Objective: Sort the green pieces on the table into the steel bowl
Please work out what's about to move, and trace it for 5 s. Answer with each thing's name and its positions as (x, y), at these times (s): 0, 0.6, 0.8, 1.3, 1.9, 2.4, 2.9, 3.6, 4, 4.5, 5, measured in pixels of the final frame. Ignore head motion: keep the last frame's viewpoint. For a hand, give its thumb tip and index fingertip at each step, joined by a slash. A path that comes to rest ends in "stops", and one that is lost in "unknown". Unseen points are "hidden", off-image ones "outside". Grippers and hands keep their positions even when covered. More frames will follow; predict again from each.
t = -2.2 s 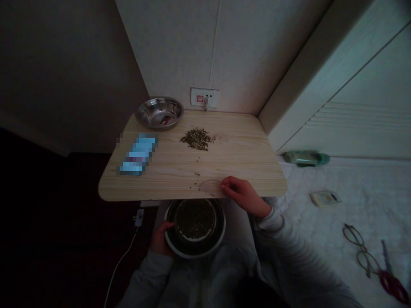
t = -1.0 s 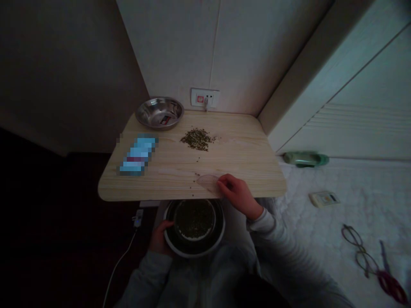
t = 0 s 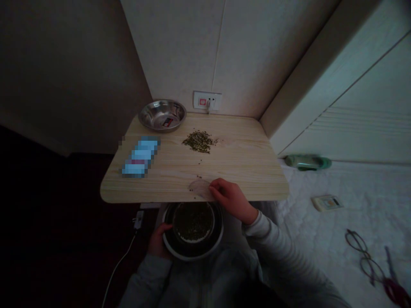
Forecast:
clear plastic scraper: (200, 187) (193, 195) (195, 191) (213, 182) (227, 156) (229, 143) (217, 156) (199, 162) (196, 169) (199, 174) (219, 174)
right hand: (212, 189)/(211, 190) (204, 197)/(202, 197) (206, 195)/(205, 196) (222, 186)/(222, 186) (237, 156)/(237, 158) (238, 142)/(238, 143) (226, 154)/(225, 156) (208, 158)/(206, 158) (205, 164)/(202, 163) (208, 167)/(202, 167) (232, 174)/(228, 173)

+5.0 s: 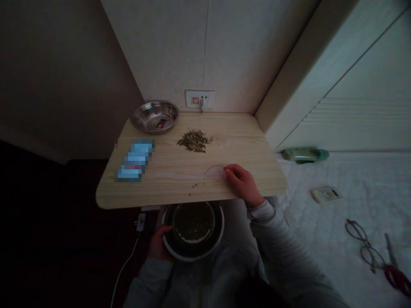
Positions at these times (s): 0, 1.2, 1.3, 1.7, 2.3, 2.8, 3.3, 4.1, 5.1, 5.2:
clear plastic scraper: (215, 173) (207, 181) (207, 181) (207, 182) (206, 181) (206, 181) (204, 181) (200, 184) (196, 188) (197, 188)
right hand: (228, 172)/(224, 172) (218, 178)/(216, 180) (218, 179)/(216, 181) (218, 179)/(216, 180) (218, 179)/(216, 179) (218, 179)/(215, 179) (216, 179)/(214, 180) (211, 181)/(208, 181) (207, 185)/(205, 185) (207, 185)/(205, 186)

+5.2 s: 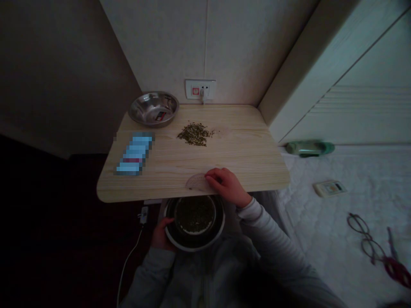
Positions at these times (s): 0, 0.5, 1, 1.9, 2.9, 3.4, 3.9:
clear plastic scraper: (197, 181) (197, 182) (197, 185) (195, 187) (213, 160) (223, 137) (209, 133)
left hand: (177, 219)/(182, 212) (177, 219)/(181, 212) (177, 219)/(179, 214) (177, 219)/(180, 215) (176, 220)/(179, 212) (180, 222)/(180, 221) (178, 221)/(180, 221)
right hand: (208, 179)/(206, 179) (208, 179)/(206, 179) (207, 181)/(206, 182) (205, 185)/(204, 185) (224, 161)/(224, 162) (232, 136)/(232, 137) (217, 138)/(217, 137)

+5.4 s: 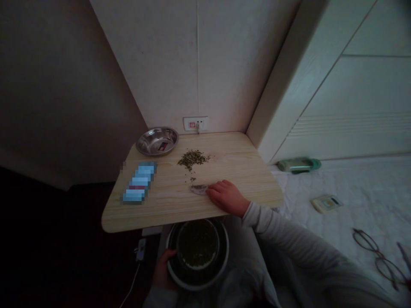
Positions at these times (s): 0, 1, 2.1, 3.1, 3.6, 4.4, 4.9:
clear plastic scraper: (200, 189) (222, 182) (195, 214) (221, 192) (224, 194) (222, 185) (214, 183)
steel bowl with green beans: (197, 250) (203, 246) (198, 241) (196, 242) (195, 242) (197, 237) (192, 238)
left hand: (181, 250)/(184, 248) (185, 245)/(189, 239) (181, 241)/(185, 232) unknown
right hand: (211, 197)/(207, 194) (233, 182)/(231, 181) (206, 211)/(204, 209) (233, 190)/(228, 188) (233, 192)/(229, 187) (233, 192)/(229, 185) (225, 186)/(223, 181)

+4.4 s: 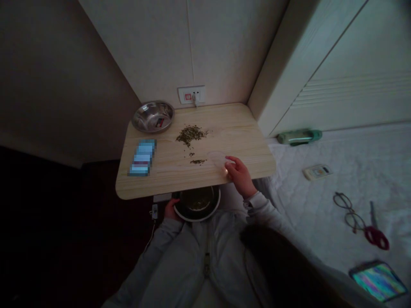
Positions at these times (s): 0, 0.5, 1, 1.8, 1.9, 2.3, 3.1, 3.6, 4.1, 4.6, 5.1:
clear plastic scraper: (218, 159) (211, 157) (212, 159) (213, 157) (212, 156) (206, 156) (204, 158) (203, 159) (202, 160) (201, 162) (201, 165)
steel bowl with green beans: (197, 201) (193, 202) (189, 204) (202, 205) stops
left hand: (182, 199)/(183, 196) (178, 199)/(178, 195) (180, 210)/(179, 199) (188, 211)/(182, 200) (187, 209)/(183, 199) (187, 205)/(186, 193) (185, 202)/(186, 198) stops
right hand: (227, 165)/(225, 159) (221, 159)/(219, 155) (222, 160)/(221, 156) (223, 159)/(221, 155) (223, 159)/(221, 154) (216, 158)/(215, 154) (215, 159)/(213, 155) (214, 161)/(212, 157) (213, 161)/(211, 157) (212, 163)/(209, 159) (211, 166)/(208, 163)

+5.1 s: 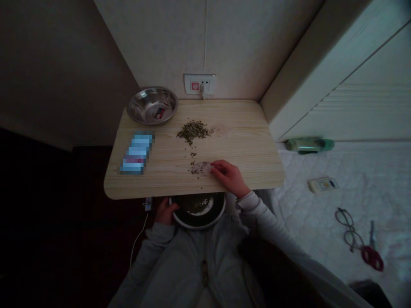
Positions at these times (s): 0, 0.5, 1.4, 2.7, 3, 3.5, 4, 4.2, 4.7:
clear plastic scraper: (202, 168) (205, 166) (209, 167) (206, 174) (207, 172) (205, 175) (205, 176) (207, 172) (208, 175)
right hand: (214, 171)/(211, 166) (218, 168)/(215, 166) (220, 168)/(218, 166) (218, 171)/(216, 171) (217, 171)/(215, 170) (216, 173)/(214, 172) (216, 175)/(213, 173) (218, 171)/(216, 170) (219, 175)/(218, 174)

